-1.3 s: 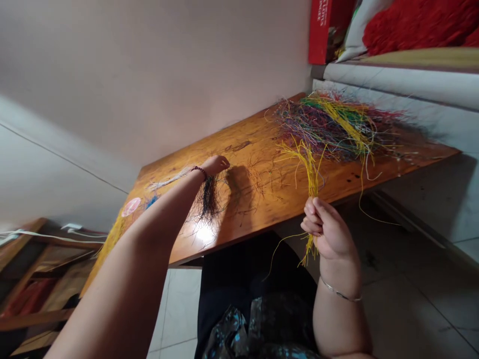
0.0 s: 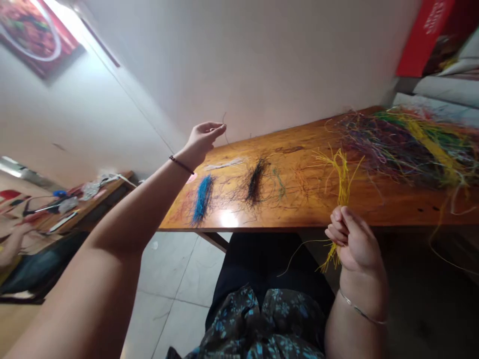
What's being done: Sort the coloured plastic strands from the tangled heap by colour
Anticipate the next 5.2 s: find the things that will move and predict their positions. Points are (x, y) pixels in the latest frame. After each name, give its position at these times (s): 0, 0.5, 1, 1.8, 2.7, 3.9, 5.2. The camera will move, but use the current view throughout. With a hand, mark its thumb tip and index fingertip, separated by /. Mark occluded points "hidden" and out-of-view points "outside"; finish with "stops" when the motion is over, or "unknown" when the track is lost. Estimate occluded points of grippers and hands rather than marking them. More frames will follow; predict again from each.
bundle of yellow plastic strands: (342, 203) (309, 205) (274, 208) (247, 224) (266, 222) (408, 215) (346, 204)
long yellow plastic strand: (304, 242) (281, 245) (260, 244) hidden (253, 270) (312, 252) (309, 235)
left hand: (227, 129)/(224, 131) (185, 179)/(183, 180) unknown
right hand: (342, 207)/(338, 223) (305, 208)/(307, 223) (271, 211)/(273, 225) (245, 226)/(249, 241) (266, 223)/(272, 238) (400, 220)/(406, 235) (346, 204)/(338, 217)

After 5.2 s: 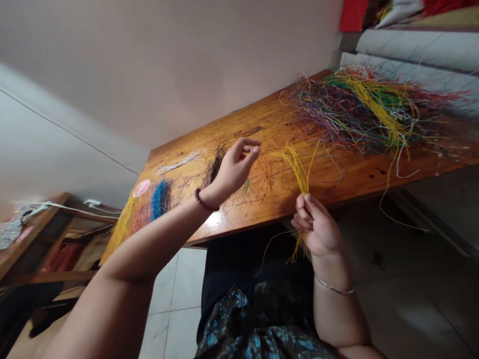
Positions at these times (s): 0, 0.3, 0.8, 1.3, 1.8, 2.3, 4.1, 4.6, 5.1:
bundle of yellow plastic strands: (305, 192) (252, 214) (211, 235) (210, 239) (209, 241) (195, 254) (219, 233) (219, 228) (218, 237)
small tuft of yellow strands: hidden hidden hidden hidden hidden (177, 236) (117, 223) (121, 227) hidden
long yellow plastic strand: (273, 237) (233, 267) (212, 276) (215, 277) (209, 285) (203, 293) (215, 278) (213, 270) hidden
left hand: (256, 146)/(259, 146) (229, 203)/(234, 203) (184, 218)/(193, 217) (181, 224)/(193, 227) (169, 231)/(174, 233) (139, 247)/(145, 249) (123, 197)/(118, 200) (133, 190)/(131, 192) (195, 252)/(205, 249)
right hand: (305, 194)/(300, 208) (251, 217)/(250, 228) (207, 241)/(212, 251) (206, 246)/(212, 257) (205, 246)/(214, 257) (196, 257)/(208, 269) (215, 236)/(224, 247) (215, 230)/(223, 243) (216, 241)/(219, 252)

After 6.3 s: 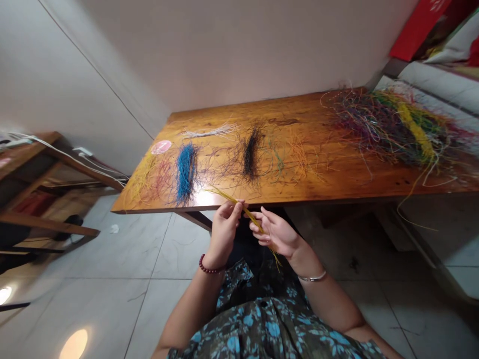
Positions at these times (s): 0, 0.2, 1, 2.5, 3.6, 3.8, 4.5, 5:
bundle of yellow plastic strands: (245, 209) (237, 206) (203, 202) (179, 208) (190, 208) (204, 214) (222, 222) (232, 226)
long yellow plastic strand: hidden hidden (275, 254) (286, 204) (292, 204) (280, 204) (249, 221) (250, 239)
left hand: (243, 203)/(245, 203) (234, 200)/(235, 199) (198, 198)/(200, 196) (168, 205)/(171, 203) (182, 203)/(185, 201) (198, 206)/(202, 205) (232, 209)/(235, 209) (246, 217)/(244, 223)
right hand: (259, 209)/(247, 218) (258, 210)/(245, 219) (258, 207)/(249, 214) (303, 193)/(308, 210) (298, 198)/(295, 202) (284, 202)/(281, 204) (248, 221)/(243, 225) (259, 212)/(246, 219)

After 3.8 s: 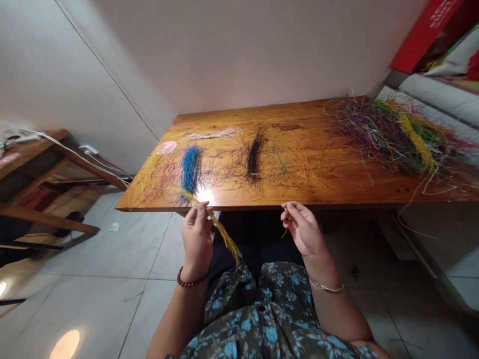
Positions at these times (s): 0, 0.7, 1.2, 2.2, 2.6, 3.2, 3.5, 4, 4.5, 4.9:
bundle of yellow plastic strands: (208, 213) (226, 222) (235, 226) (271, 230) (293, 226) (285, 217) (282, 212) (272, 212) (270, 222) (267, 222)
long yellow plastic strand: (283, 206) (252, 222) (252, 240) (263, 270) (262, 265) (134, 173) (145, 172) hidden hidden hidden
left hand: (203, 205)/(206, 205) (236, 209)/(238, 210) (250, 217)/(247, 224) (274, 256)/(268, 262) (272, 260)/(265, 266) (140, 166)/(129, 171) (151, 168)/(141, 168) (192, 162)/(190, 165) (267, 234)/(270, 241) (261, 230)/(265, 235)
right hand: (287, 205)/(283, 207) (251, 222)/(246, 226) (262, 214)/(249, 221) (272, 226)/(265, 226) (296, 219)/(290, 223) (278, 216)/(273, 224) (275, 212)/(269, 224) (264, 211)/(260, 223) (267, 220)/(258, 231) (266, 220)/(259, 221)

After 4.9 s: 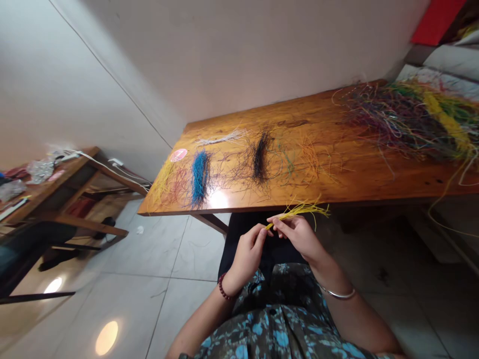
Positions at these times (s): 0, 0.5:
bundle of yellow plastic strands: (274, 222) (134, 158)
left hand: (267, 231)/(273, 236) (138, 162)/(142, 167)
right hand: (272, 221)/(266, 222) (255, 228)/(251, 232)

